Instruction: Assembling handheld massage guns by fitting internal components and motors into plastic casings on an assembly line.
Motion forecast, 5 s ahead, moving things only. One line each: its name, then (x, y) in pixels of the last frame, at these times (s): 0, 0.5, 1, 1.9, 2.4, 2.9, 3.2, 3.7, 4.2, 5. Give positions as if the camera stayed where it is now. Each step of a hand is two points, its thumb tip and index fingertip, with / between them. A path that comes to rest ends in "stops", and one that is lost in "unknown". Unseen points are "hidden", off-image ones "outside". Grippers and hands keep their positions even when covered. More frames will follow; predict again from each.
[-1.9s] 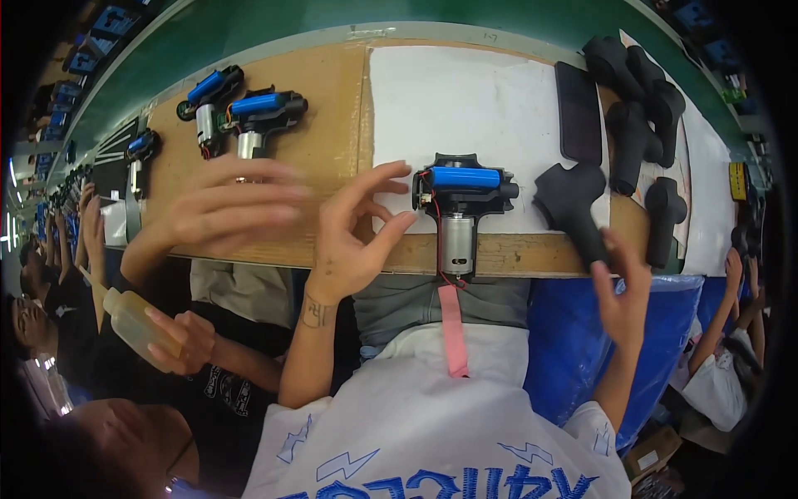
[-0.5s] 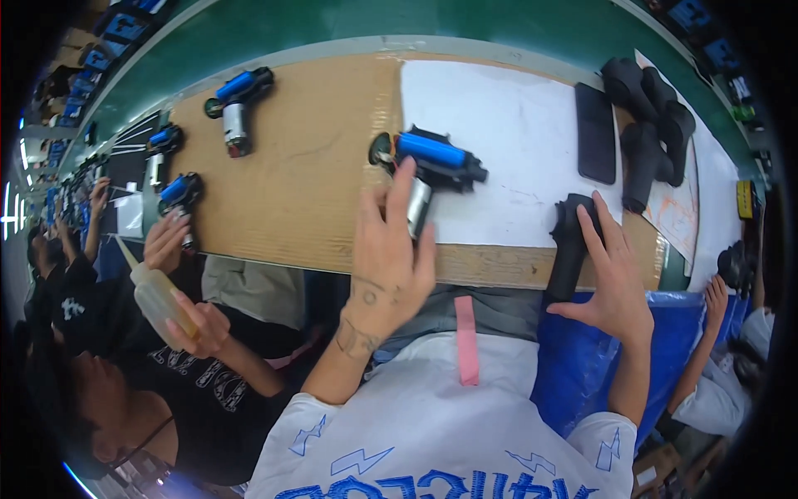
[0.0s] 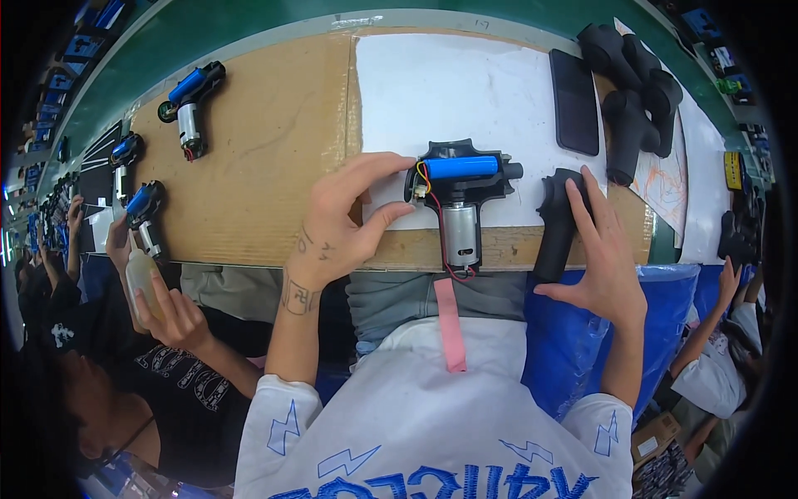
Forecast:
black plastic casing half: (560, 215) (557, 211) (566, 214) (566, 214) (566, 214) (566, 214) (566, 214) (564, 214) (576, 212) (460, 192)
left hand: (404, 210)/(402, 159) (411, 208)/(408, 162) (414, 205)/(412, 162) (413, 203)/(414, 160) (405, 196)/(412, 153) (414, 200)/(417, 158) (390, 197)/(397, 156) (412, 199)/(416, 155) (415, 195)/(419, 150) (417, 192)/(427, 155)
right hand: (551, 285)/(570, 179) (548, 260)/(563, 176) (459, 174)/(453, 162) (472, 189)/(449, 182) (464, 165)/(452, 143) (602, 226)/(599, 219) (609, 285)/(622, 238) (573, 260)/(583, 200) (567, 293)/(580, 169) (488, 270)/(450, 158)

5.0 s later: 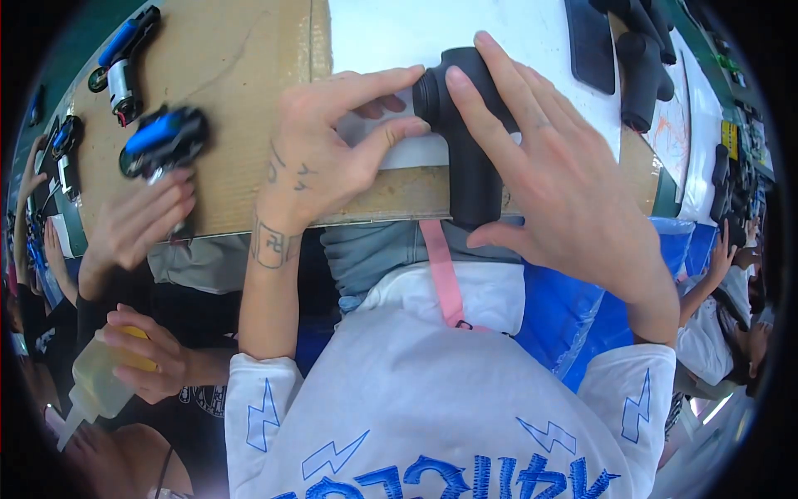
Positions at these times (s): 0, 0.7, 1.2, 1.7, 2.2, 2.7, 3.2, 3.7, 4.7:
massage gun body with motor and blue battery: (466, 125) (461, 147) (530, 155) (551, 272) (697, 172) (690, 169) (690, 169) (690, 169) hidden
black plastic casing half: (471, 120) (461, 141) (528, 143) (553, 264) (697, 169) (691, 167) (691, 167) (691, 167) hidden
massage gun body with motor and blue battery: (165, 152) (165, 152) (165, 152) (165, 152) (165, 152) (152, 102) (407, 110) (412, 112) (444, 159)
black plastic casing half: hidden hidden hidden hidden hidden (556, 290) (580, 287) (638, 278) (586, 139)
left hand: (407, 120)/(419, 75) (332, 81)/(336, 69) (358, 87)/(373, 66) (543, 222)/(535, 205) (116, 185)/(118, 175) (144, 138)/(107, 134) (359, 196)/(355, 134) (352, 121)/(352, 75) (393, 169)/(394, 119)
right hand: (493, 215)/(454, 77) (400, 120)/(402, 23) (532, 197)/(559, 135) (513, 300)/(485, 246) (670, 164)/(666, 162) (574, 267)/(586, 271) (575, 266)/(561, 260) (652, 316)/(660, 220) (447, 132)/(438, 122)

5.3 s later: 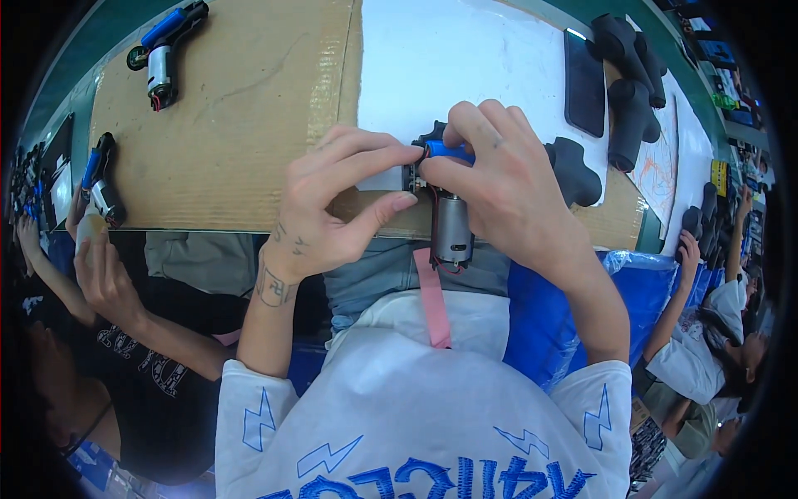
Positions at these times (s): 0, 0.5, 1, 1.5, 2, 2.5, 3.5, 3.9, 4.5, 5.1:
massage gun body with motor and blue battery: (449, 190) (452, 191) (456, 195) (459, 184) (487, 175) (487, 180) (476, 161) (504, 246) (506, 268) (570, 247)
black plastic casing half: (571, 175) (571, 175) (571, 175) (571, 175) (594, 181) (490, 174) (476, 156) (503, 237) (505, 259) (569, 242)
left hand: (400, 199)/(408, 152) (404, 187)/(413, 145) (407, 182)/(418, 150) (394, 188)/(409, 146) (429, 176)/(438, 134) (436, 177)/(438, 135) (353, 120)/(378, 95) (471, 258)/(489, 174) (486, 277)/(501, 226) (509, 280)/(512, 204)
right hand: (460, 178)/(443, 173) (451, 159)/(443, 142) (447, 155)/(443, 137) (545, 200)/(568, 156) (565, 249)/(600, 134) (509, 267)/(477, 147) (459, 183)/(461, 95) (527, 238)/(552, 210) (497, 295)/(523, 234) (605, 260)/(571, 225)

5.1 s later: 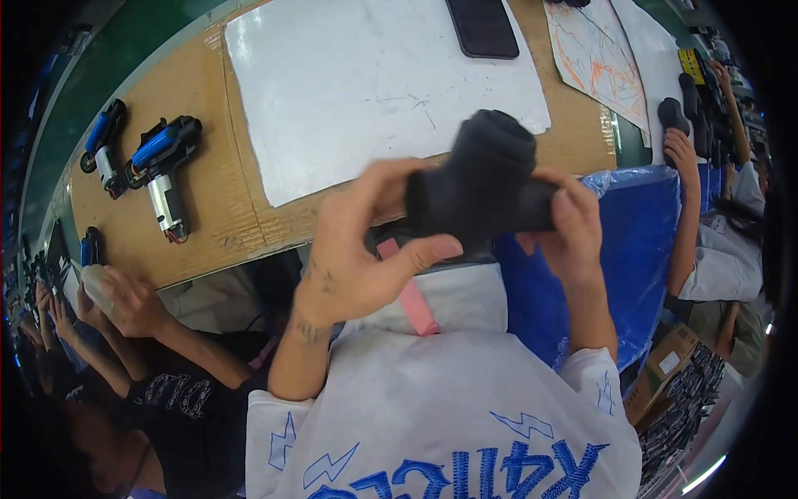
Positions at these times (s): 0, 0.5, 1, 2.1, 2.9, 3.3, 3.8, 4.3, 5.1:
massage gun body with motor and blue battery: (480, 193) (642, 113) (637, 92) stops
black plastic casing half: (480, 187) (640, 109) (637, 89) stops
massage gun body with motor and blue battery: (162, 168) (161, 165) (231, 131) (355, 134) (359, 129) (375, 137) (368, 141) (374, 135) (410, 138)
black plastic casing half: hidden hidden hidden hidden (518, 146) (472, 172) (379, 135) (373, 127) (409, 131)
left hand: (447, 249)/(423, 167) (168, 192)/(126, 193) (244, 182)/(201, 131) (307, 165)/(285, 124) (309, 156)/(300, 111) (321, 168)/(312, 123) (325, 170)/(321, 122) (267, 160)/(280, 115) (339, 145)/(313, 100)
right hand: (566, 193)/(522, 166) (649, 129)/(631, 118) (572, 280)/(574, 290) (579, 246)/(582, 236) (534, 225)/(501, 101) (489, 269)/(435, 113) (437, 217)/(323, 112) (345, 141)/(303, 69) (451, 185)/(454, 134)

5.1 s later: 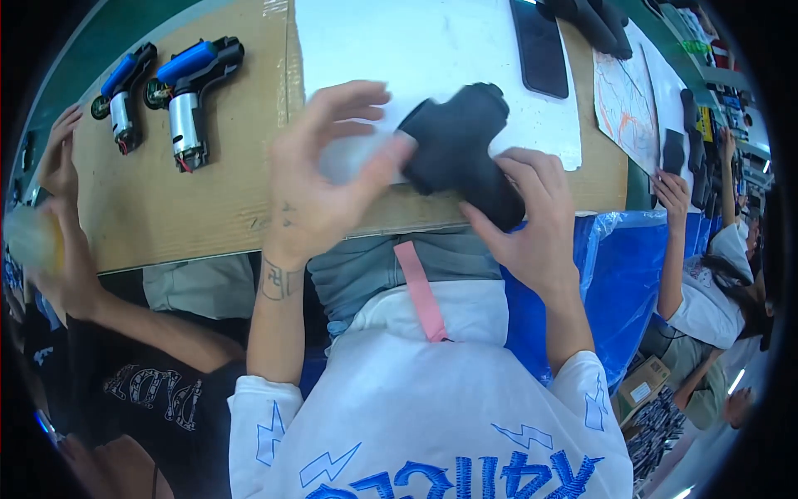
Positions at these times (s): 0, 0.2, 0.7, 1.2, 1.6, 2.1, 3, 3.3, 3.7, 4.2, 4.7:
massage gun body with motor and blue battery: (459, 152) (452, 215) (432, 230) (417, 235) (456, 187) (480, 173) (503, 164) (532, 199) (637, 135) (639, 143) (639, 143)
black plastic casing half: (459, 145) (452, 203) (434, 219) (419, 225) (458, 179) (481, 164) (506, 155) (535, 191) (639, 132) (640, 141) (640, 141)
massage gun body with motor and blue battery: (190, 94) (190, 94) (190, 94) (190, 94) (190, 94) (190, 94) (190, 94) (190, 94) (190, 94) (201, 56) (389, 123)
black plastic casing half: hidden hidden hidden hidden hidden hidden hidden hidden hidden (524, 313) (606, 287)
left hand: (406, 147)/(384, 95) (458, 247)/(465, 172) (446, 229)/(435, 194) (429, 236)/(425, 190) (442, 239)/(437, 144) (456, 194)/(482, 132) (480, 178)/(501, 132) (497, 234)/(533, 205) (136, 149)/(135, 146) (187, 79)/(148, 50) (356, 201)/(346, 109)
right hand: (485, 202)/(503, 157) (468, 225)/(482, 181) (448, 250)/(463, 184) (438, 256)/(450, 197) (515, 168)/(461, 184) (485, 221)/(513, 151) (493, 203)/(514, 142) (515, 246)/(511, 198) (623, 162)/(643, 153) (509, 303)/(525, 288) (625, 288)/(608, 267)

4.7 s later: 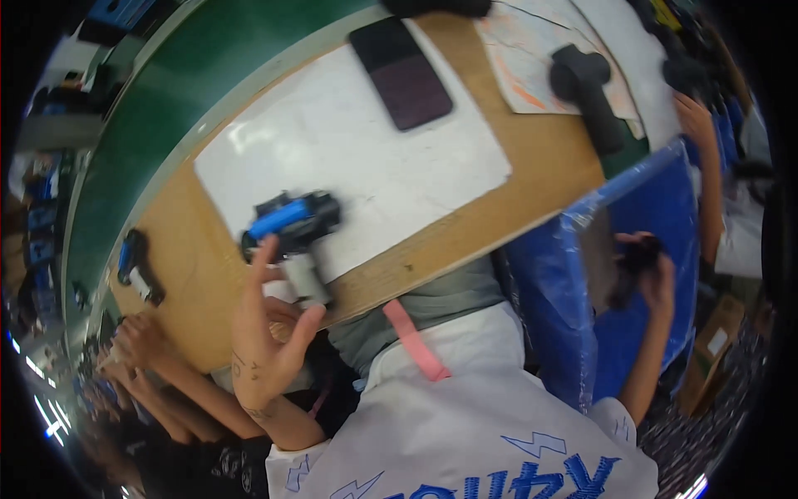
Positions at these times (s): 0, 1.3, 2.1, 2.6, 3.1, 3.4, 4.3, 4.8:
massage gun body with motor and blue battery: (294, 240) (314, 238) (337, 245) (317, 251) (317, 258) (358, 221) (348, 308) (347, 308)
black plastic casing half: (633, 264) (483, 207) (331, 243) (314, 248) (315, 254) (355, 215) (345, 299) (344, 300)
left hand: (303, 302)/(264, 241) (296, 253)/(275, 223) (318, 259)/(299, 228) (301, 254)/(286, 226) (248, 242)/(250, 217) (253, 237)/(257, 222) (374, 299)/(334, 264) (380, 320)/(324, 262)
right hand: (655, 257)/(632, 237) (516, 290)/(470, 152) (418, 304)/(302, 230) (368, 266)/(298, 211) (279, 248)/(235, 199) (421, 254)/(377, 199) (401, 294)/(393, 249) (401, 309)/(382, 261)

